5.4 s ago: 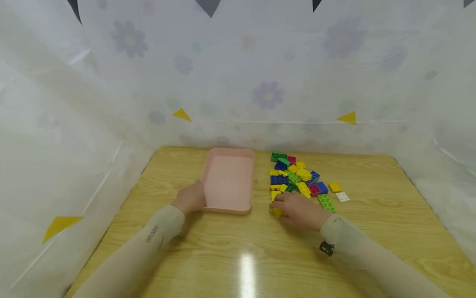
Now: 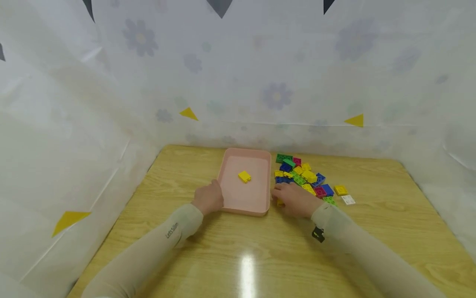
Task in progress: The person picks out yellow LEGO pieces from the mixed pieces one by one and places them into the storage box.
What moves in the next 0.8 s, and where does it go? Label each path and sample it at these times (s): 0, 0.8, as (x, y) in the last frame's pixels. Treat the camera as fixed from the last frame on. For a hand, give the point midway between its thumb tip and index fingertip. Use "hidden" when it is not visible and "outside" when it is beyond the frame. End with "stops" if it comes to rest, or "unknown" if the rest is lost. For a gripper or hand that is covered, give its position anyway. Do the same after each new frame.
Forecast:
yellow LEGO brick: (280, 201) (260, 184)
right hand: (277, 205) (259, 187)

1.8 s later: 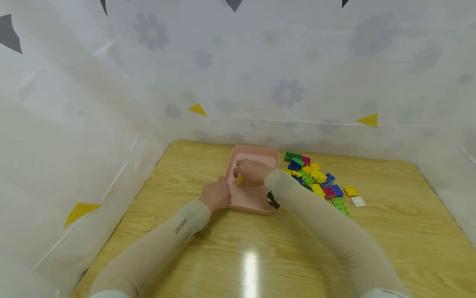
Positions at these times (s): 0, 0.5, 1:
right hand: (241, 182) (247, 181) (270, 187)

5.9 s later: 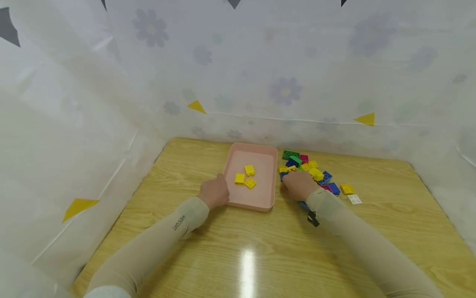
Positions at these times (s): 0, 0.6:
right hand: (289, 189) (279, 180)

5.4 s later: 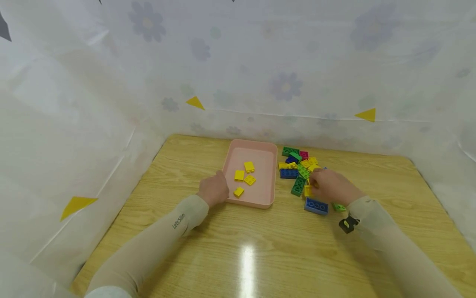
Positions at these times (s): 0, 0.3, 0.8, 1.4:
yellow LEGO brick: (307, 191) (305, 192) (297, 186) (257, 186)
right hand: (313, 188) (310, 189) (302, 183) (260, 182)

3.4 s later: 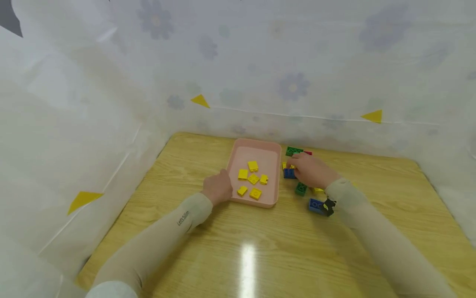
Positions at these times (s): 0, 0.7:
right hand: (292, 170) (314, 189)

